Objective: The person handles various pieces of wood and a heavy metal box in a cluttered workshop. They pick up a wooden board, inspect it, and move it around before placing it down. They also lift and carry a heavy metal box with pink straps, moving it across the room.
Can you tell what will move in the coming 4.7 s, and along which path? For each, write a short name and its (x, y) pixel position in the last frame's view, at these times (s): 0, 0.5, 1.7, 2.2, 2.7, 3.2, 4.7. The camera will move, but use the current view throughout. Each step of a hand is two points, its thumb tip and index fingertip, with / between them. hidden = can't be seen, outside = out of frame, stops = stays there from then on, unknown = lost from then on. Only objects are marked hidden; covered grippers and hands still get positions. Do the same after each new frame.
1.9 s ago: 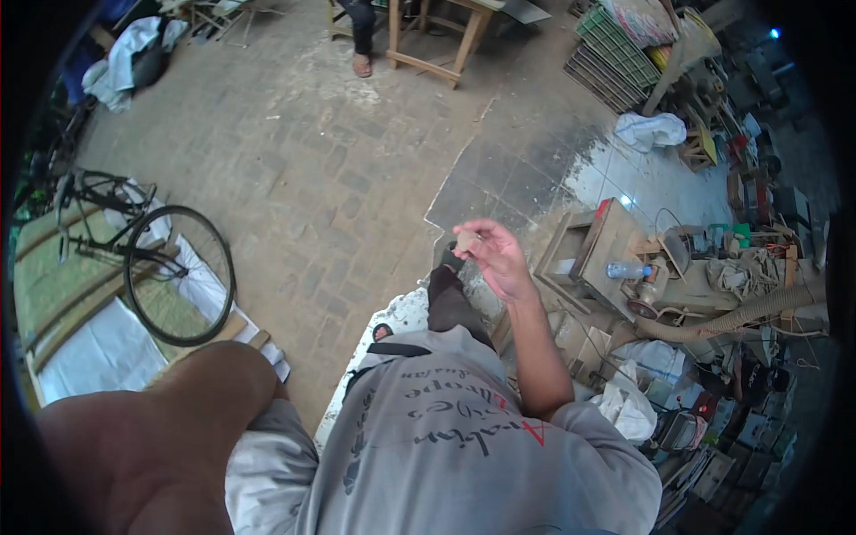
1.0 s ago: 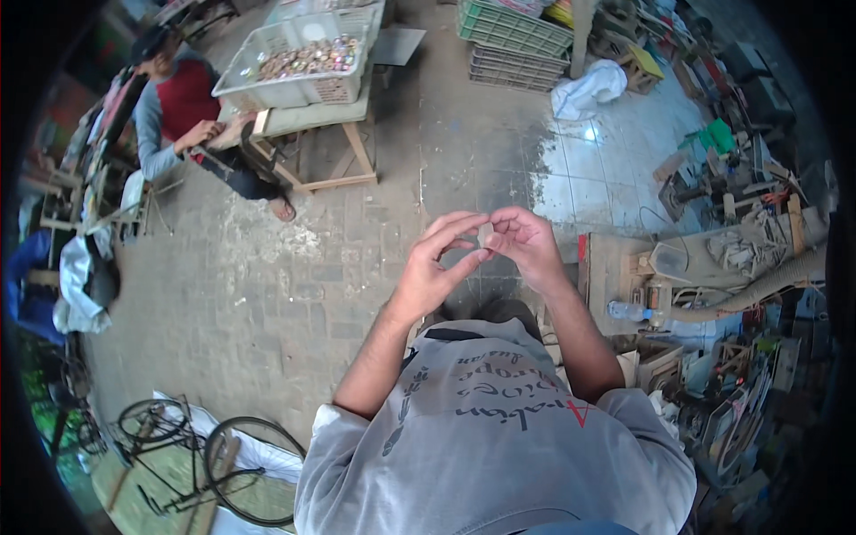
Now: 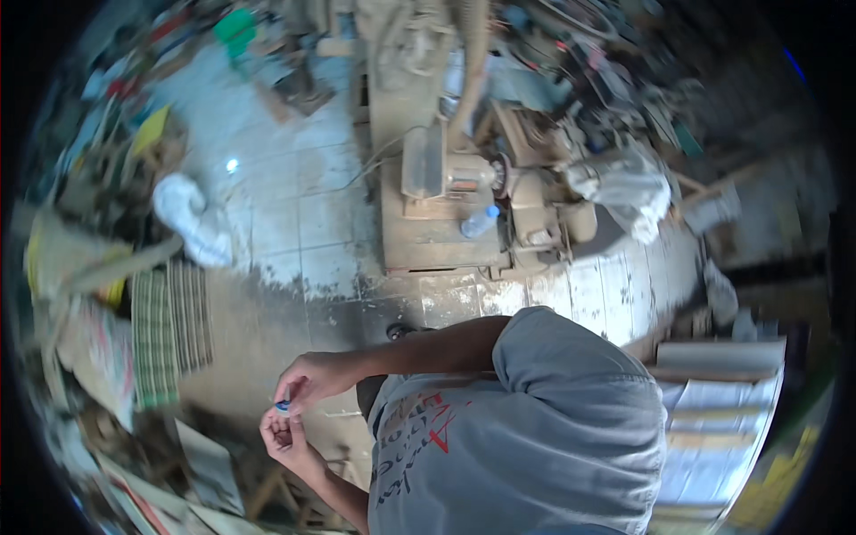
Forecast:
small wooden disc with sticker: (282, 407) (272, 311) (475, 329) hidden hidden hidden (652, 161)
left hand: (295, 414)/(277, 407) (274, 325)/(266, 302) (475, 328)/(479, 326) (621, 328)/(620, 327) (677, 257)/(676, 257) (667, 199)/(662, 200) (651, 161)/(647, 163)
right hand: (297, 411)/(285, 403) (272, 316)/(269, 304) (496, 367)/(492, 359) (648, 369)/(641, 367) (687, 303)/(682, 304) (683, 191)/(679, 190) (527, 80)/(528, 81)

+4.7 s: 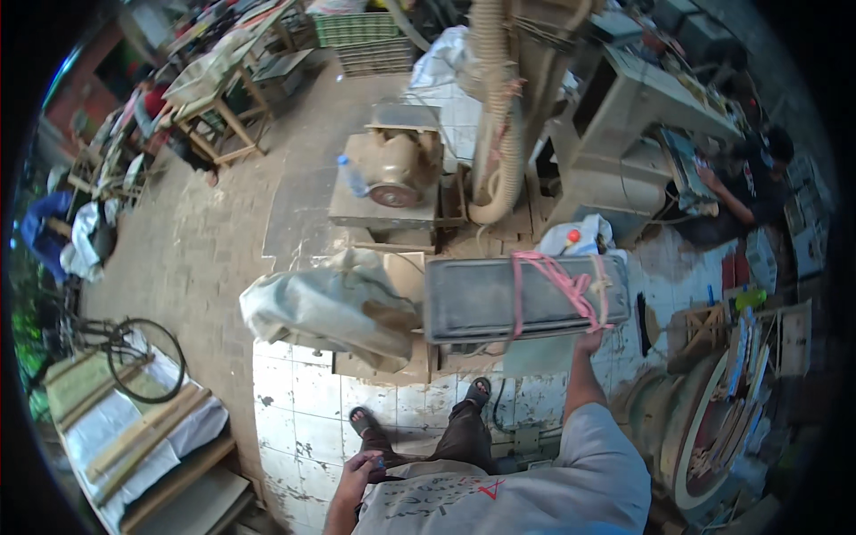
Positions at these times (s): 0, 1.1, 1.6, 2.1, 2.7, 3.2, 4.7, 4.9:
small wooden disc with sticker: (379, 464) (153, 312) (156, 209) (217, 112) (298, 37) outside hidden hidden
small wooden disc: hidden (159, 307) (160, 204) (219, 109) (299, 33) outside hidden hidden
left hand: (376, 459)/(379, 454) (151, 318)/(155, 310) (154, 213)/(159, 204) (214, 115)/(221, 110) (298, 37)/(303, 36) outside outside outside
right hand: (588, 327)/(587, 330) (159, 305)/(161, 300) (159, 207)/(162, 198) (216, 113)/(222, 107) (296, 36)/(302, 31) outside (572, 66)/(571, 66) (601, 67)/(600, 68)

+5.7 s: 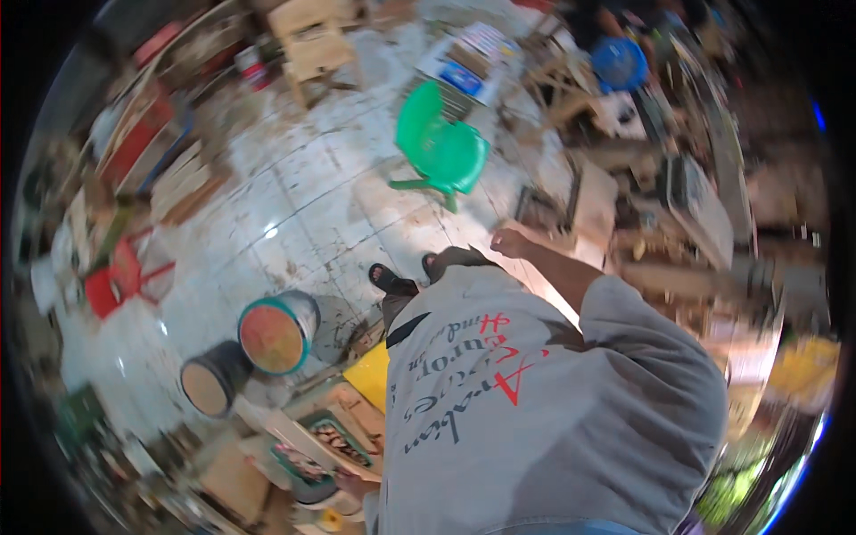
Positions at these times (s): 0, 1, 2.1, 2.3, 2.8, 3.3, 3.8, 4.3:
stack of long thin wooden boards: (520, 243) (520, 243) (532, 243) (532, 243) (531, 254) (532, 260) (540, 287) (494, 315)
left hand: (341, 465)/(335, 470) (497, 210)/(489, 211) (501, 218)/(493, 218) (500, 223)/(491, 224) unknown
right hand: (491, 248)/(494, 245) (529, 317)/(521, 319) (501, 245)/(498, 240) (501, 244)/(494, 240) (502, 258)/(489, 253) (502, 258)/(487, 255) (509, 277)/(492, 273) (460, 293)/(448, 278)

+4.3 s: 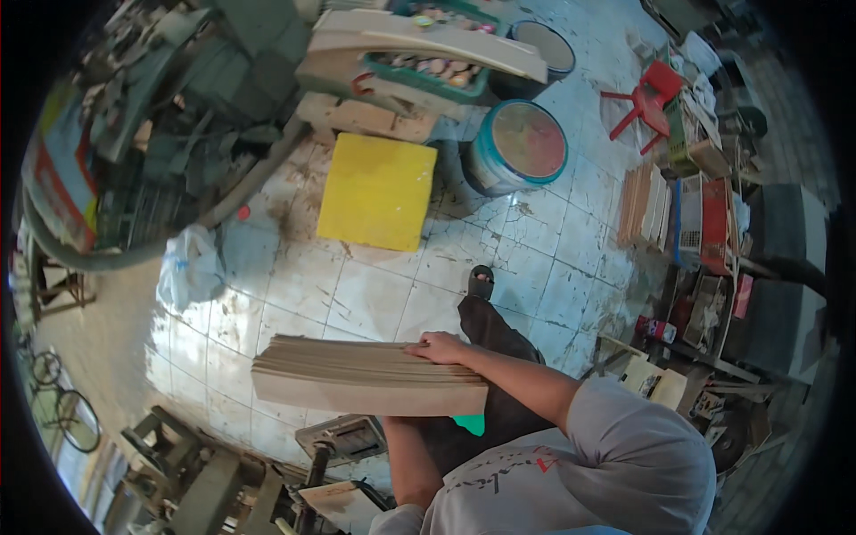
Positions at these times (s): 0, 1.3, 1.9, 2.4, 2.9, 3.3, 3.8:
stack of long thin wooden boards: (368, 379) (533, 135) (542, 123) (540, 127) (543, 136) stops
yellow-topped wooden stool: (377, 191) (377, 191) (377, 191) (377, 191) (378, 189) (385, 201) (456, 268)
right hand: (407, 352)/(423, 348) (537, 183)/(523, 193) (534, 179)/(525, 191) (538, 207)/(528, 212) (438, 211)/(440, 215) (423, 203)/(425, 210) (503, 275)/(498, 275)

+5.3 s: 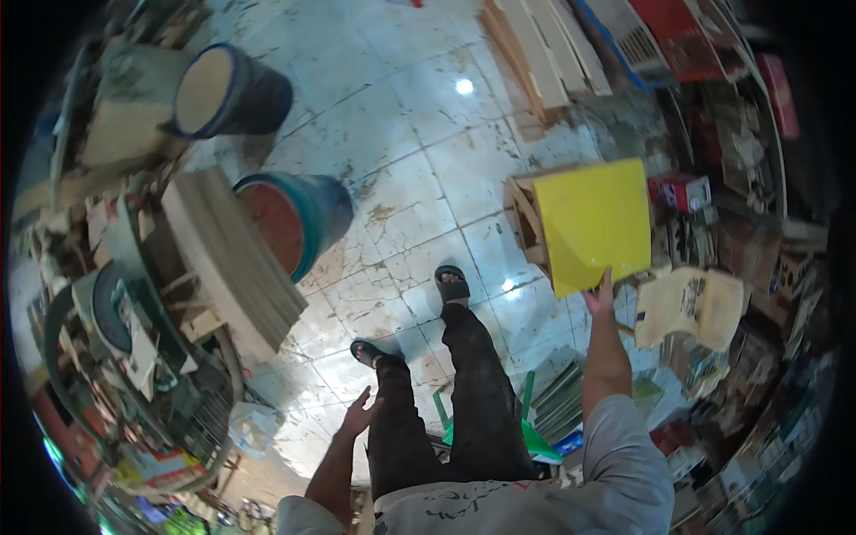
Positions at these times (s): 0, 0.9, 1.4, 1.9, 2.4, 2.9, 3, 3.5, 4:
yellow-topped wooden stool: (591, 225) (606, 263) (613, 286) stops
left hand: (383, 401)/(366, 386) (396, 489)/(405, 479) (415, 493)/(426, 482) (451, 517)/(456, 503) outside outside outside stops
right hand: (613, 268)/(599, 263) (346, 389)/(355, 379) (304, 457)/(306, 446) outside outside outside outside outside outside

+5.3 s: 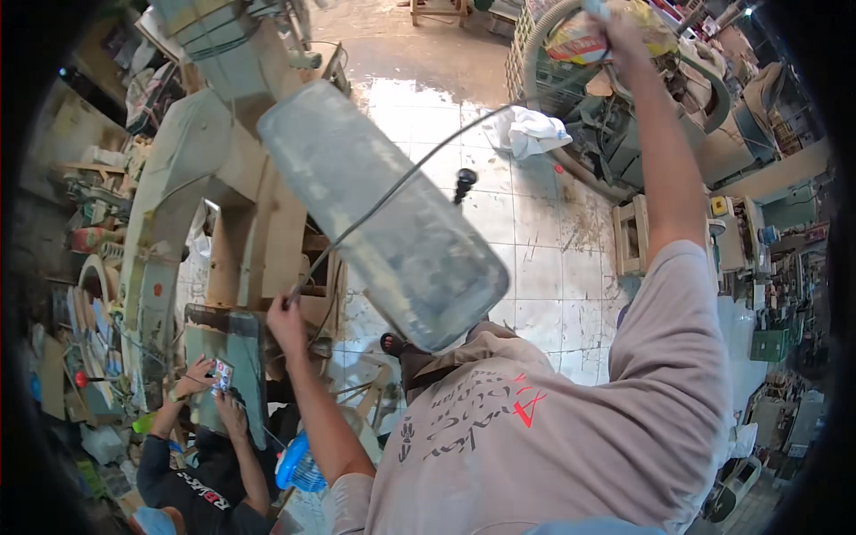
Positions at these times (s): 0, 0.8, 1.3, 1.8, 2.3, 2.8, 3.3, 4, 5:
black power cord with white plug: (408, 174) (442, 190) (400, 150) (431, 250) stops
drill press with gray metal top cover: (384, 214) (384, 214) (384, 214) (384, 214) (369, 222) (346, 223) (328, 229) (340, 242) (337, 211)
left hand: (294, 293)/(290, 299) (408, 147)/(405, 127) (388, 286)/(352, 259) (410, 322)/(365, 352) (472, 310)/(445, 333) (462, 308)/(445, 321) (453, 310)/(442, 321) (472, 314)/(452, 319) (447, 312)/(435, 307)
right hand: (593, 16)/(592, 18) (517, 273)/(525, 280) (472, 329)/(482, 329) (486, 221)/(482, 222) (404, 118)/(395, 121) (269, 101)/(275, 117) (247, 120)/(249, 137) (236, 141)/(242, 155) (279, 80)/(280, 94)

